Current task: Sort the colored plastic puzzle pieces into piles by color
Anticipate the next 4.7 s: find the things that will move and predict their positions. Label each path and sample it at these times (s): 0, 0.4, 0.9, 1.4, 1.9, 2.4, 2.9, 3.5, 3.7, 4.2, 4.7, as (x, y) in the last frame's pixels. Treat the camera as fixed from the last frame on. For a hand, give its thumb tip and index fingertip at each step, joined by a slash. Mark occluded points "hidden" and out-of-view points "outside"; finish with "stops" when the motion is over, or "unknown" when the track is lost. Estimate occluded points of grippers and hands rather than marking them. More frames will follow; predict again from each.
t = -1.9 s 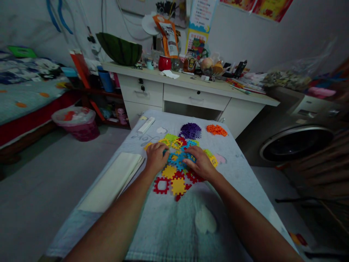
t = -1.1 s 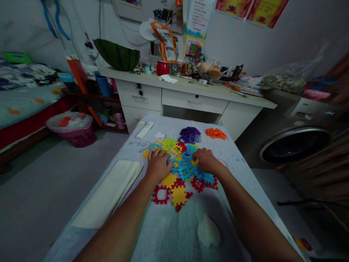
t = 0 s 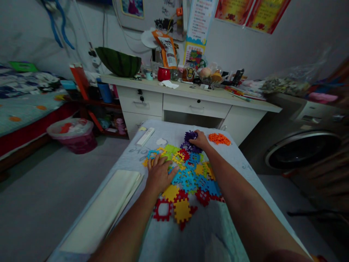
bunch of purple puzzle pieces: (191, 140) (185, 149) (182, 163) (182, 163) (182, 163) (174, 165) (175, 167) hidden hidden hidden hidden
small bunch of purple puzzle pieces: hidden (200, 136) (198, 137) (195, 139) (195, 157) hidden hidden hidden hidden hidden hidden
left hand: (176, 168)/(173, 164) (167, 161)/(169, 157) (169, 161)/(170, 158) (173, 165)/(172, 160) (175, 166)/(175, 163) (165, 160)/(167, 158) (166, 162)/(169, 154) (164, 163)/(165, 157) (167, 164)/(169, 157) (172, 168)/(175, 163) (175, 169)/(173, 168)
right hand: (190, 141)/(193, 134) (184, 155)/(184, 146) (191, 140)/(192, 137) (192, 141)/(193, 136) (193, 164)/(190, 152) (179, 172)/(176, 165) (178, 174)/(172, 168) (184, 176)/(186, 179) (182, 169)/(177, 166) (201, 164)/(197, 166) (205, 167)/(199, 166)

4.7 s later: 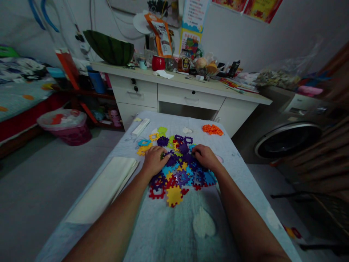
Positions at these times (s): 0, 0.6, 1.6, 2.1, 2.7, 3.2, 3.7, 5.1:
left hand: (169, 155)/(167, 155) (159, 147)/(157, 142) (169, 157)/(167, 151) (166, 152)/(164, 148) (167, 153)/(165, 147) (168, 154)/(165, 148) (163, 151)/(164, 151) (160, 146)/(158, 144)
right hand: (197, 154)/(192, 153) (191, 152)/(192, 145) (187, 159)/(179, 147) (187, 161)/(179, 147) (187, 162)/(180, 149) (187, 163)/(181, 150) (193, 151)/(190, 147) (176, 166)/(169, 162)

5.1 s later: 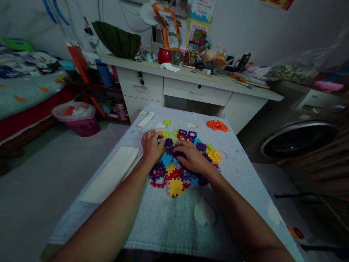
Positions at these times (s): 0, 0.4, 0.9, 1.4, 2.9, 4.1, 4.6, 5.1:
left hand: (164, 138)/(162, 136) (160, 137)/(162, 136) (158, 136)/(160, 136) (159, 136)/(161, 136) (173, 151)/(170, 152) (169, 146)/(169, 140) stops
right hand: (179, 158)/(172, 153) (164, 173)/(160, 164) (162, 174)/(157, 170) (171, 168)/(169, 166) (200, 167)/(197, 157) (187, 148)/(187, 149) (185, 158)/(181, 154) (212, 127)/(223, 118)

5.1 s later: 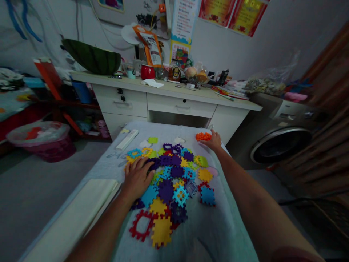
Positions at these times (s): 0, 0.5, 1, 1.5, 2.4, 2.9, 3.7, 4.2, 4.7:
bunch of orange puzzle pieces: (204, 137) (202, 134) (202, 148) (186, 161) stops
right hand: (201, 141)/(211, 130) (199, 140)/(203, 135) (198, 153)/(196, 146) (193, 136)/(193, 131) (193, 142)/(194, 139) (188, 137)/(187, 137) (193, 135)/(194, 135) (190, 136)/(193, 132) (197, 135)/(198, 135)

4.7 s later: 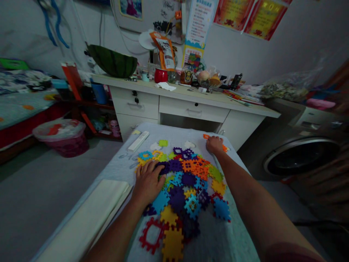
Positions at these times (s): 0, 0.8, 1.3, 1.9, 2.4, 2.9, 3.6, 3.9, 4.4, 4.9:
bunch of orange puzzle pieces: (198, 167) (198, 167) (198, 167) (198, 167) (198, 167) (198, 167) (198, 167) (198, 167) (190, 166) (193, 165)
small bunch of orange puzzle pieces: (224, 148) (224, 148) (224, 148) (216, 148) (211, 149) (185, 171) (168, 223) stops
orange square puzzle piece: hidden hidden (226, 160) (226, 160) (226, 160) (226, 160) (224, 160) (224, 160) (190, 166) hidden
left hand: (163, 175)/(164, 168) (163, 174)/(164, 168) (163, 174)/(164, 168) (163, 175)/(164, 168) (164, 174)/(164, 168) (155, 165)/(160, 166) (165, 176)/(163, 169) (164, 175)/(163, 169) (162, 173)/(161, 165) (165, 175)/(162, 166)
right hand: (208, 140)/(208, 140) (209, 141)/(210, 135) (203, 162)/(199, 150) (211, 148)/(219, 142) (206, 150)/(211, 145) (184, 174)/(184, 167) (223, 162)/(225, 155) (223, 162)/(224, 162) (189, 166)/(187, 164) (198, 175)/(197, 160)

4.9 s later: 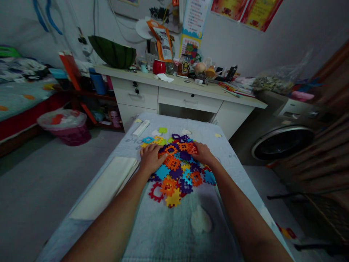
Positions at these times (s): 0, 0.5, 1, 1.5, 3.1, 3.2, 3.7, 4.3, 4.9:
bunch of orange puzzle pieces: (188, 148) (186, 147) (180, 150) (181, 150) hidden hidden hidden hidden hidden
left hand: (165, 154)/(163, 148) (163, 152)/(162, 148) (162, 150)/(162, 147) (164, 155)/(162, 148) (167, 201)/(167, 161) (165, 208)/(166, 164) (173, 188)/(168, 158) (173, 178)/(173, 154) (179, 153)/(174, 141)
right hand: (193, 155)/(192, 144) (190, 151)/(188, 145) (184, 150)/(184, 148) (203, 158)/(199, 153) (187, 142)/(194, 137) (186, 143)/(193, 138) (184, 146)/(187, 143) (181, 152)/(182, 146) (188, 141)/(186, 139)

